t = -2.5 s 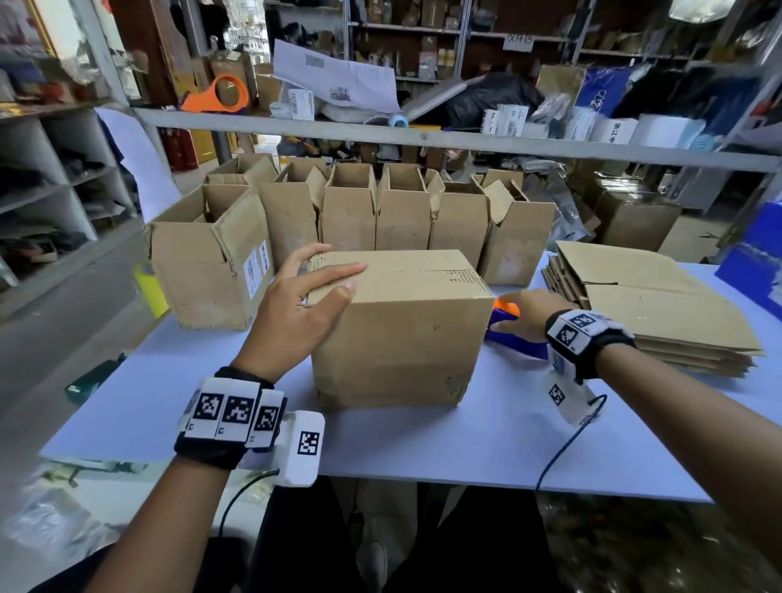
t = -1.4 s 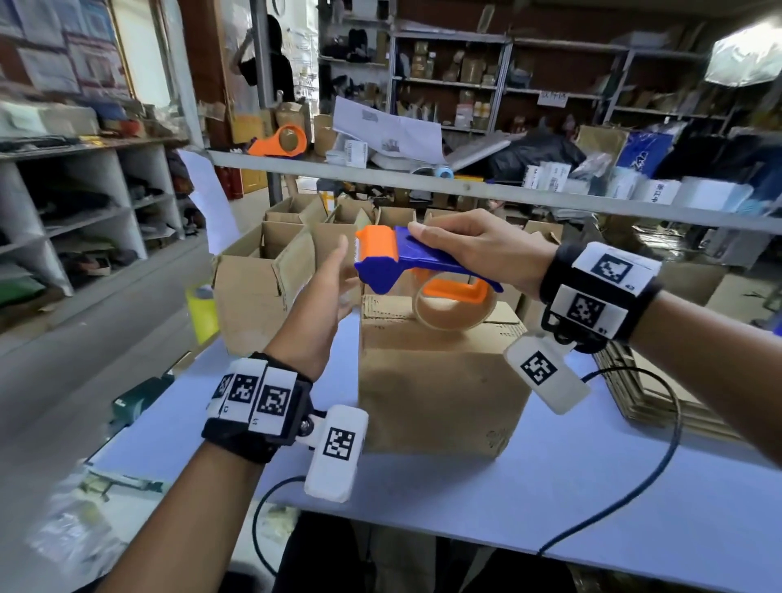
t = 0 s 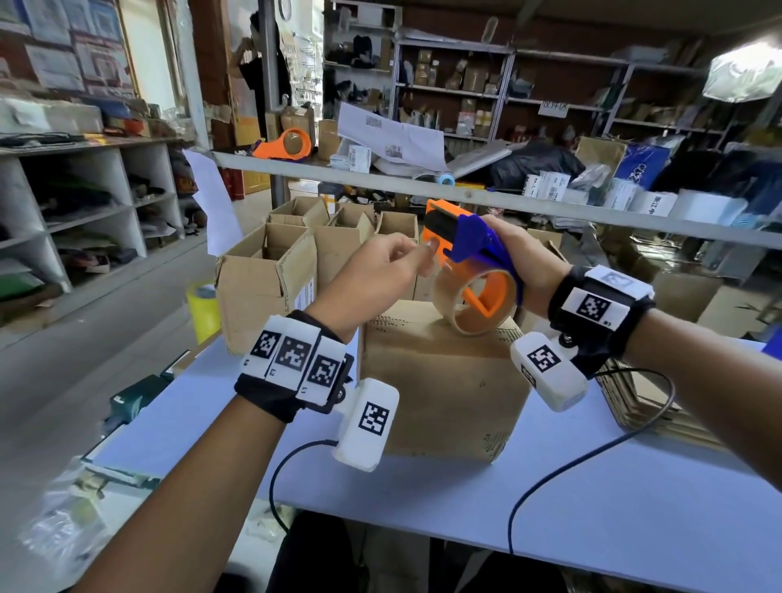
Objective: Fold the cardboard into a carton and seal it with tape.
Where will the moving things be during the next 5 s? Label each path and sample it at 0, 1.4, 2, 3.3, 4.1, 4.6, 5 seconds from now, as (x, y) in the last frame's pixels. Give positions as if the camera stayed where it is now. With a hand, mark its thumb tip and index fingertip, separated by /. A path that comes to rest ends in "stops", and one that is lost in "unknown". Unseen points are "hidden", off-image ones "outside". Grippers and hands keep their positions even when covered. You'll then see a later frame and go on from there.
blue and orange tape dispenser: (470, 263) (465, 264) (466, 263) (466, 260) (486, 281) (493, 272) (508, 270)
left hand: (434, 238)/(436, 268) (418, 242)/(433, 288) (421, 260)/(427, 294) (400, 232)/(411, 253) (335, 286)/(341, 308) (380, 310)/(347, 302) (396, 318)/(357, 280)
right hand: (467, 218)/(451, 240) (459, 218)/(447, 245) (455, 213)/(443, 245) (462, 209)/(482, 252) (468, 232)/(475, 266) (474, 220)/(476, 258) (488, 217)/(488, 255)

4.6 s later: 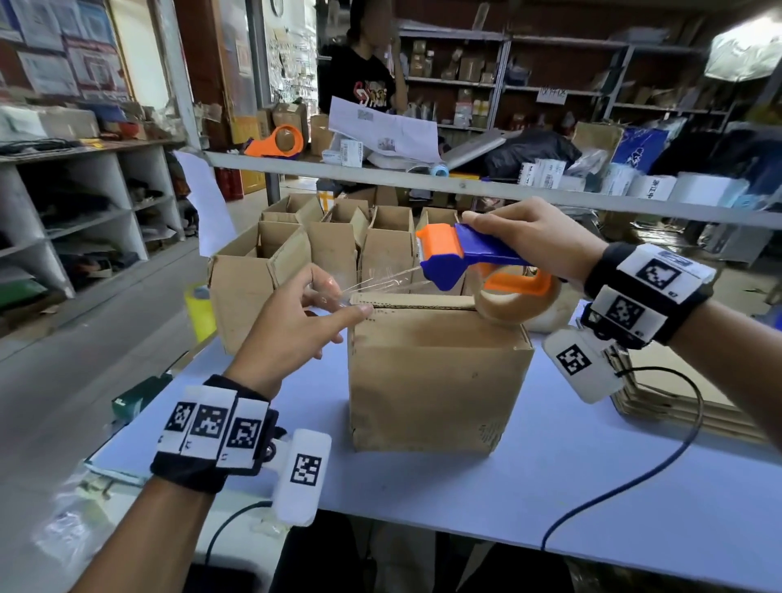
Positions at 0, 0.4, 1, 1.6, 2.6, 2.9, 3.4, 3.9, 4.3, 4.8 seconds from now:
brown cardboard carton: (434, 377) (434, 377) (434, 377) (434, 377) (434, 377) (437, 379) (439, 377) (441, 376) (440, 370) (450, 372)
blue and orange tape dispenser: (483, 263) (497, 260) (492, 253) (478, 269) (465, 274) (465, 271) (470, 286) (486, 291) (607, 315) (634, 332)
left hand: (369, 305)/(336, 298) (384, 313)/(345, 275) (389, 322)/(349, 298) (329, 293)/(343, 318) (352, 336)/(351, 336) (365, 283)/(369, 284) (378, 295)/(378, 282) (382, 294)/(383, 283) (379, 295)/(378, 283) (388, 297)/(388, 284)
right hand: (461, 210)/(465, 249) (475, 206)/(478, 246) (473, 202)/(472, 242) (467, 221)/(463, 256) (453, 222)/(464, 263) (452, 222)/(470, 267) (448, 238)/(471, 266) (460, 247)/(483, 270) (586, 271)/(586, 294) (622, 289)/(609, 308)

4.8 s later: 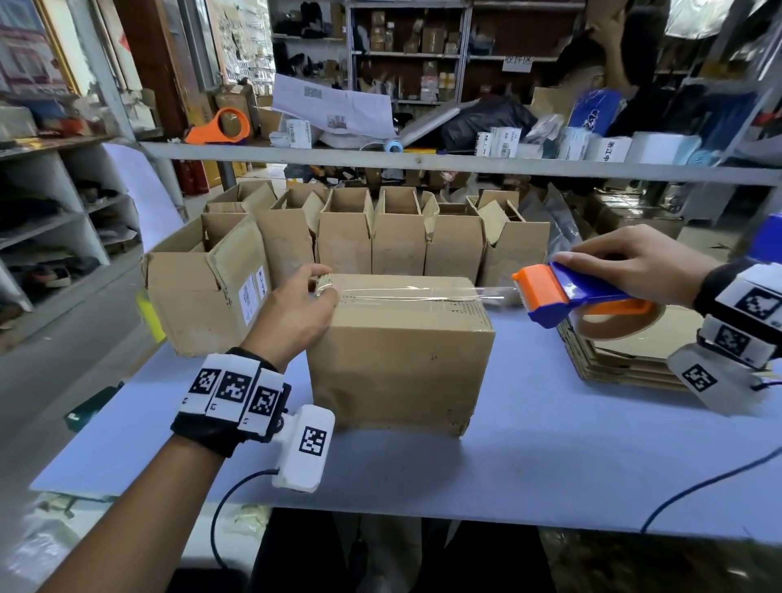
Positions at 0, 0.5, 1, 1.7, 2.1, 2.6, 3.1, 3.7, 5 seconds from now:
brown cardboard carton: (400, 355) (403, 353) (405, 353) (410, 354) (408, 353) (401, 347) (345, 343) (280, 297) (273, 284)
blue and orange tape dispenser: (584, 297) (559, 304) (537, 290) (512, 352) stops
brown cardboard carton blank: (648, 336) (648, 336) (648, 336) (648, 336) (648, 336) (648, 336) (648, 336) (648, 336) (660, 308)
left hand: (333, 283)/(334, 269) (334, 281)/(336, 268) (337, 280)/(338, 265) (343, 282)/(341, 269) (338, 284)/(343, 258) (327, 304)/(334, 279) (299, 374)/(310, 299) (244, 319)/(261, 257) (607, 333)/(591, 341)
right hand: (566, 255)/(558, 275) (520, 269)/(547, 286) (495, 273)/(536, 275) (511, 293)/(506, 289) (459, 288)/(453, 258) (470, 329)/(449, 332) (365, 398)/(367, 320) (292, 343)/(305, 282) (712, 337)/(746, 351)

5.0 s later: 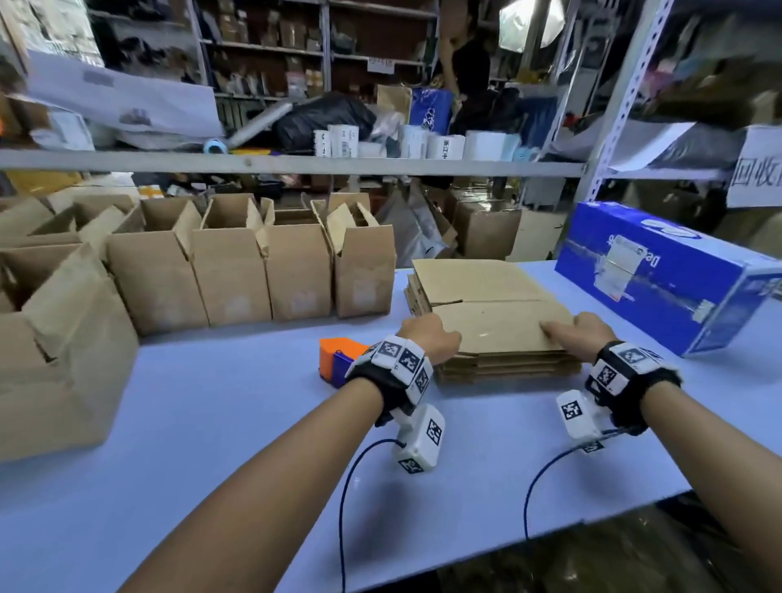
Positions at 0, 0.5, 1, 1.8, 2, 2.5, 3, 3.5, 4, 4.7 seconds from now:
brown cardboard carton blank: (491, 306) (530, 223) outside outside (35, 440) (76, 420) (98, 411) (119, 393) (154, 399) (161, 400)
left hand: (454, 335)/(443, 344) (439, 252)/(432, 194) (90, 299)/(147, 269) (93, 350)/(120, 315) (115, 353)/(118, 353) (200, 419)/(128, 382) (129, 378)/(140, 356) (26, 313)/(21, 272) (100, 345)/(114, 319) (101, 344)/(129, 332)
right hand: (543, 321)/(570, 328) (580, 242)/(623, 227) (266, 293)/(286, 260) (173, 333)/(197, 316) (215, 341)/(198, 316) (225, 247)/(253, 221) (241, 259)/(251, 272) (250, 299)/(279, 236) (254, 310)/(253, 282) (336, 318)/(340, 309)

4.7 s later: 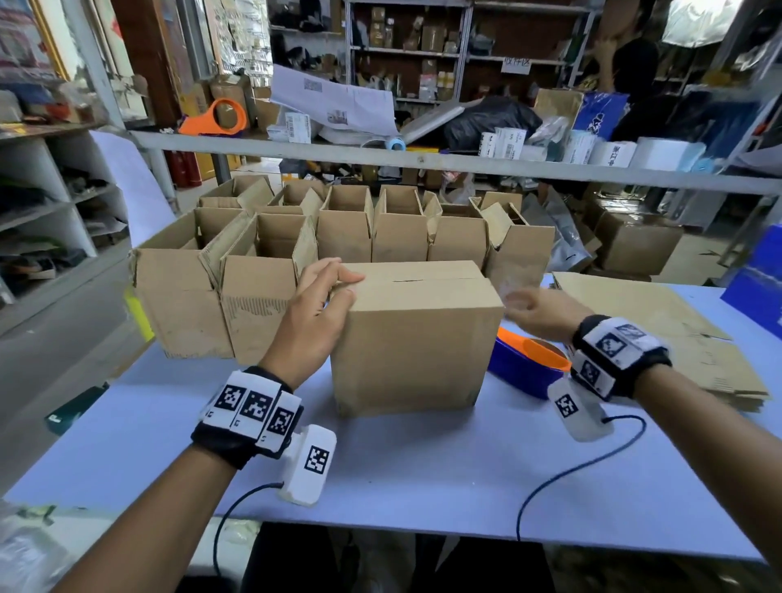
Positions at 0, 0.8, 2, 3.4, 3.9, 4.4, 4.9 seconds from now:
blue and orange tape dispenser: (528, 363) (393, 234) (445, 219) (412, 237) (411, 239) (419, 240) (424, 235)
left hand: (350, 290)/(365, 285) (355, 292)/(370, 286) (309, 221)/(314, 263) (296, 283)/(305, 306) (325, 299)/(333, 329) (326, 330)/(329, 345) (348, 266)/(355, 266)
right hand: (501, 304)/(500, 298) (387, 192)/(380, 219) (430, 178)/(444, 212) (398, 202)/(419, 233) (395, 202)/(417, 234) (400, 202)/(418, 232) (400, 194)/(406, 220)

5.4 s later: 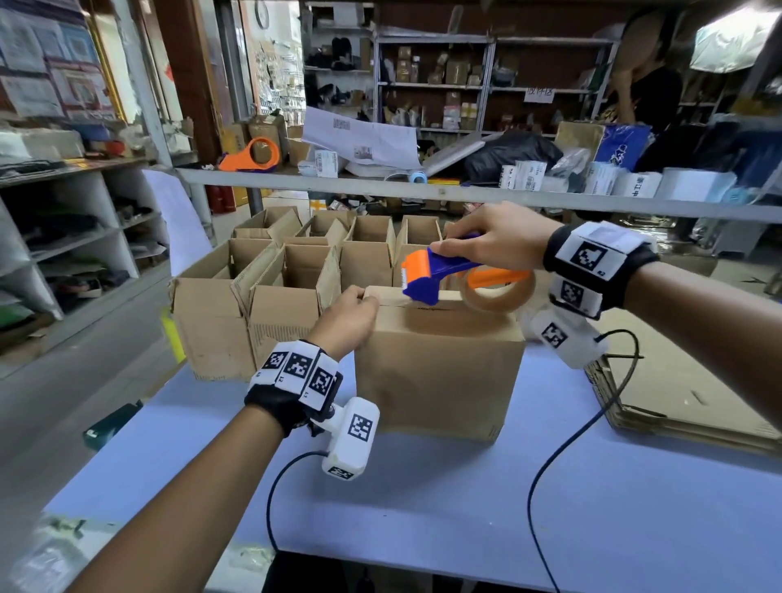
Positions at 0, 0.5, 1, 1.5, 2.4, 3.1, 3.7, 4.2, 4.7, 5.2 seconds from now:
blue and orange tape dispenser: (462, 274) (645, 330) (574, 335) (557, 370) (550, 391) stops
brown cardboard carton blank: (437, 367) (439, 364) (438, 364) (438, 364) (441, 365) (447, 349) (411, 386) (357, 334) (360, 319) (360, 319)
left hand: (370, 292)/(375, 298) (375, 292)/(378, 293) (370, 294)/(376, 296) (373, 293)/(374, 295) (375, 290)/(376, 298) (377, 335)/(371, 298) (384, 421)/(398, 329) (332, 341)/(353, 298) (335, 325)/(358, 280) (538, 353)/(546, 334)
right hand: (433, 242)/(459, 260) (614, 295)/(613, 305) (524, 314)/(560, 319) (554, 359)/(560, 353) (493, 305)/(484, 283) (550, 317)/(511, 308) (416, 463)/(429, 377) (381, 387)/(384, 333) (383, 368)/(381, 323) (590, 309)/(587, 308)

